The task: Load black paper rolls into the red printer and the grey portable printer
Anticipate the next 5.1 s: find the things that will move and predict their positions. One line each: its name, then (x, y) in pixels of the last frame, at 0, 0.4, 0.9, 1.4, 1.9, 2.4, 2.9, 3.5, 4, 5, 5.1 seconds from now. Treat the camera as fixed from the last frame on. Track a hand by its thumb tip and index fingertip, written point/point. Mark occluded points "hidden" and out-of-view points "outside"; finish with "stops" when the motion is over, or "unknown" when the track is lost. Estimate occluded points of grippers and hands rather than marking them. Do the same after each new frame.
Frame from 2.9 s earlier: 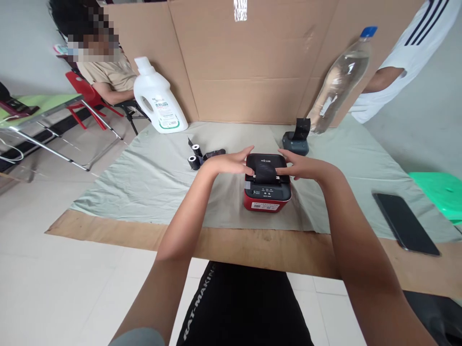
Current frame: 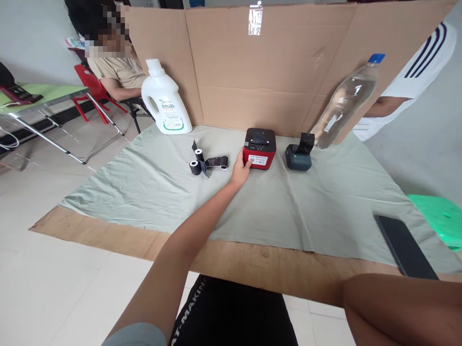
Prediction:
grey portable printer: (298, 158) (298, 158) (297, 156) (272, 200) (271, 203) (272, 202) (271, 205) stops
black paper roll: hidden hidden hidden hidden hidden hidden hidden (272, 193) (270, 192) (253, 176) (250, 177)
left hand: (254, 158)/(247, 145) (271, 183)/(278, 176) (278, 201)/(283, 190) (256, 193)/(262, 185) (256, 193)/(261, 188) (257, 194)/(260, 186) (261, 197)/(271, 194) (255, 194)/(266, 189) (249, 188)/(256, 181) (249, 172)/(250, 170) (250, 174)/(249, 168)

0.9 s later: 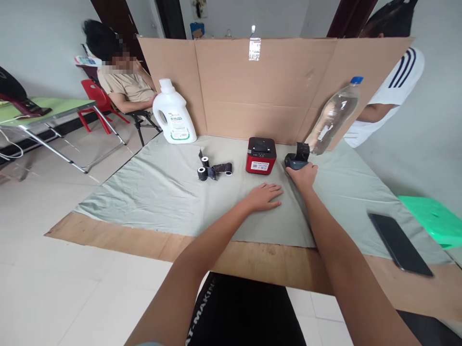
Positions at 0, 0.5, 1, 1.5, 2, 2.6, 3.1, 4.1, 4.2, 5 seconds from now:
grey portable printer: (296, 161) (275, 202) (275, 204) (275, 204) (276, 206) stops
black paper roll: hidden hidden hidden hidden hidden (275, 195) (273, 194) (259, 180) stops
left hand: (281, 204)/(284, 193) (261, 196)/(266, 189) (260, 196)/(264, 191) (261, 197)/(263, 190) (265, 200)/(275, 196) (260, 197)/(270, 192) (254, 191)/(260, 185) (255, 177)/(254, 174) (256, 178)/(254, 173) (256, 181)/(252, 175)
right hand: (288, 170)/(305, 164) (265, 210)/(289, 198) (263, 212)/(288, 200) (262, 213)/(287, 200) (295, 198)/(289, 186) (286, 176)/(284, 177) (280, 196)/(273, 194) (259, 182)/(260, 176) (258, 181)/(259, 176) (260, 170)/(264, 181)

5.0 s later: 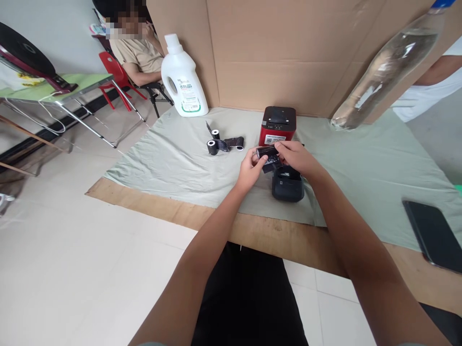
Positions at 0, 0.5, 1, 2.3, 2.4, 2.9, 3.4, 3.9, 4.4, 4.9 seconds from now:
black paper roll: (266, 153) (265, 155) (264, 154) (267, 160) (267, 162) (264, 161) (267, 158) (267, 161) (264, 136) (235, 129)
left hand: (268, 155)/(264, 149) (271, 158)/(263, 153) (268, 157)/(264, 148) (274, 174)/(273, 149) (275, 175)/(275, 148) (278, 175)/(265, 152) (276, 168)/(271, 145) (276, 172)/(272, 150) (264, 165)/(257, 140) unknown
right hand: (273, 143)/(276, 155) (269, 150)/(267, 152) (269, 147)/(266, 152) (266, 157)/(267, 153) (265, 158)/(267, 161) (264, 161)/(273, 163) (270, 158)/(275, 159) (273, 159)/(276, 161) (258, 140)/(263, 134) (234, 131)/(234, 127)

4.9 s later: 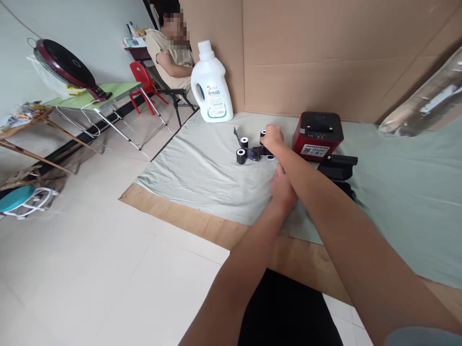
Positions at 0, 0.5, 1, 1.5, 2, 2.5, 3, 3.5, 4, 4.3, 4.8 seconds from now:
black paper roll: (241, 157) (275, 158) (338, 160) (341, 184) (337, 179) (339, 188) stops

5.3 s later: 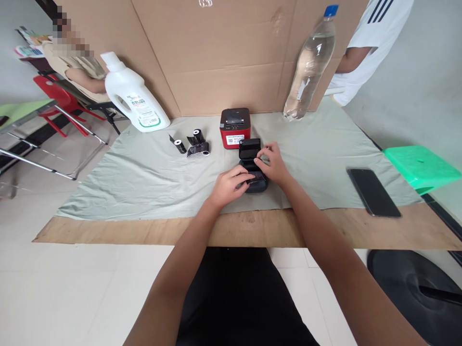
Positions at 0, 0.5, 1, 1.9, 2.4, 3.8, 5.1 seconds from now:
red printer: (235, 128) (235, 128) (235, 128) (235, 128) (235, 128) (234, 129) (241, 163)
grey portable printer: (255, 177) (253, 177) (253, 177) (253, 178) (251, 177) (270, 127) (270, 127)
left hand: (246, 180)/(255, 178) (244, 173)/(252, 170) (239, 165)/(239, 156) (244, 166)/(243, 154) (243, 168)/(242, 154) (228, 142)/(227, 124) (221, 171)/(220, 155)
right hand: (254, 161)/(256, 161) (256, 167)/(262, 162) (258, 167)/(253, 153) (261, 170)/(250, 155) (249, 181)/(257, 162) (235, 138)/(245, 117) (241, 177)/(256, 152)

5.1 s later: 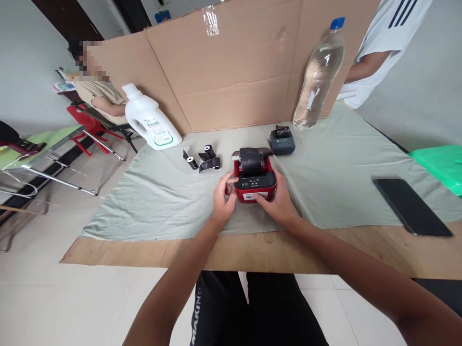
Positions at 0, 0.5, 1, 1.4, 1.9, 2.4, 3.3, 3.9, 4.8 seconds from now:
black paper roll: (252, 164) (252, 164) (254, 167) (252, 166) (228, 143) (205, 144) (216, 143) (193, 151) (185, 161)
left hand: (235, 189)/(232, 172) (237, 171)/(235, 155) (255, 170)/(253, 171) (251, 173)/(250, 171) (234, 152)/(232, 144) (220, 140)/(223, 134) (222, 147)/(222, 136) (195, 155)/(192, 146) (193, 160)/(190, 156)
right hand: (255, 194)/(269, 167) (256, 194)/(269, 168) (256, 195)/(268, 168) (257, 194)/(267, 168) (261, 190)/(269, 168) (209, 139)/(225, 151) (219, 136)/(223, 136) (228, 136)/(231, 128) (235, 126)/(238, 125)

